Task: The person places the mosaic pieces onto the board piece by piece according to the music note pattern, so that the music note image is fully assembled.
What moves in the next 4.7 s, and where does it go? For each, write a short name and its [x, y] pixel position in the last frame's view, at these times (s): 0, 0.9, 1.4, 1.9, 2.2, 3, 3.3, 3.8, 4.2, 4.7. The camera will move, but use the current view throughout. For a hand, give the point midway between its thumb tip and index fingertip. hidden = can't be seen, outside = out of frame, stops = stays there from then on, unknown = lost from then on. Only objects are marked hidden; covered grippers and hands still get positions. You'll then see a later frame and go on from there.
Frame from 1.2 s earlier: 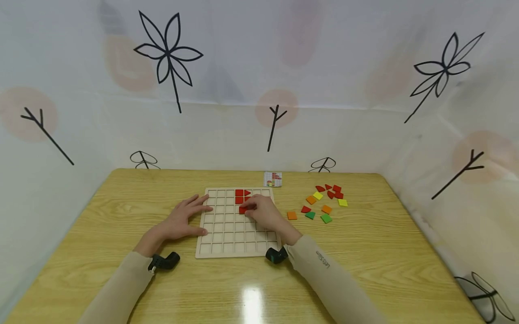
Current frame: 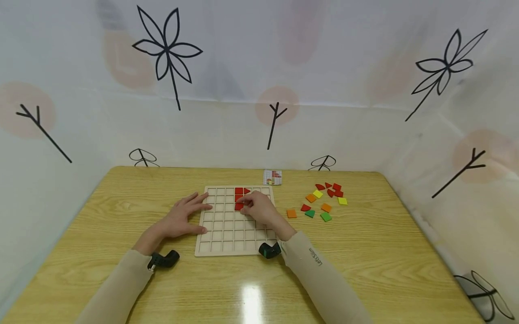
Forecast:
red square tile: [339, 193] [339, 193] [339, 193] [339, 193] [339, 193] [341, 190] [332, 188] [291, 191] [260, 198] [249, 206]
right hand: [245, 207] [267, 195] [328, 185] [347, 190] [347, 192] [349, 189] [339, 189] [299, 191] [268, 199] [257, 207]

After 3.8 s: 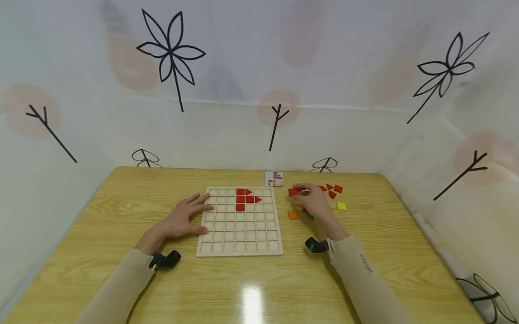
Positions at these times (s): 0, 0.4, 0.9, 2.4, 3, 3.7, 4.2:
red square tile: [293, 192] [261, 199] [251, 207] stops
right hand: [301, 192] [269, 200] [259, 208] [271, 199] [334, 184] [349, 191] [349, 189]

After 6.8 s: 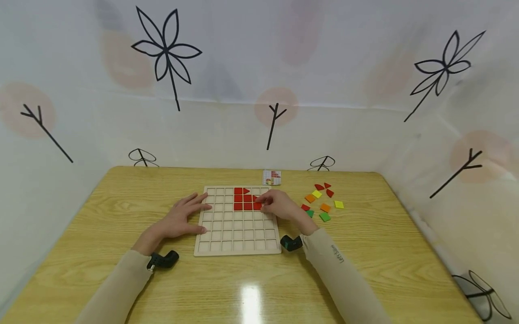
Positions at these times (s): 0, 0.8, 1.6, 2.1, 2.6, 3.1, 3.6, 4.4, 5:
red triangular tile: [327, 185] hidden [328, 186] [328, 186] [323, 179] [323, 178] [326, 178] [287, 192] [270, 202]
right hand: [266, 206] [333, 182] [335, 186] [336, 186] [333, 181] [328, 180] [331, 179] [292, 193] [274, 205]

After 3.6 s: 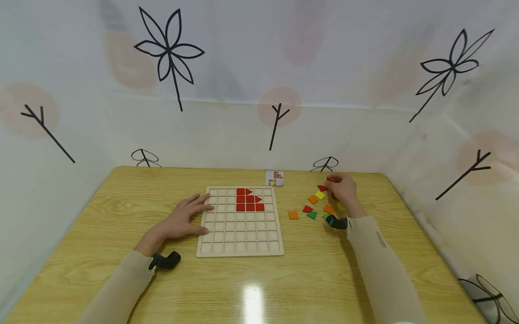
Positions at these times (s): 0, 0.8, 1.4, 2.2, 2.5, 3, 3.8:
red triangular tile: [329, 179] [290, 193] [272, 203] [270, 204] stops
right hand: [334, 180] [295, 194] [277, 206] [274, 207] [273, 206] [275, 207] [299, 200]

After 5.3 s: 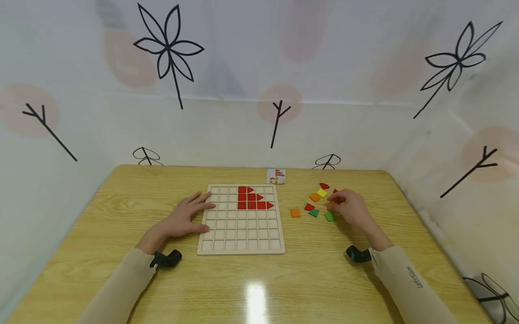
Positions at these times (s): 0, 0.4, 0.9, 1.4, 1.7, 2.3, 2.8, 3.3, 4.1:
orange square tile: [331, 203] [319, 202] [287, 207] [256, 213] [246, 216] [242, 215] stops
right hand: [336, 204] [326, 202] [295, 208] [263, 214] [253, 218] [248, 218] [246, 217] [256, 210] [331, 212]

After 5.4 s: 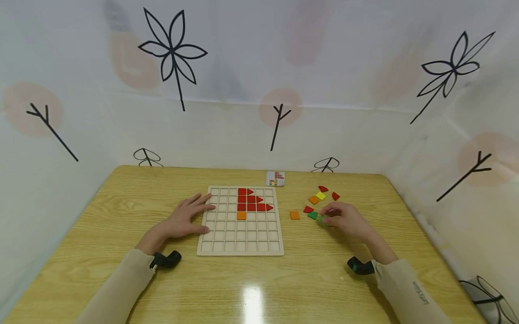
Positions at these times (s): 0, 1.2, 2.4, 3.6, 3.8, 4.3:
light green square tile: [322, 220] [255, 225] [243, 226] stops
right hand: [329, 218] [263, 226] [251, 227] [250, 226] [255, 223] [291, 211]

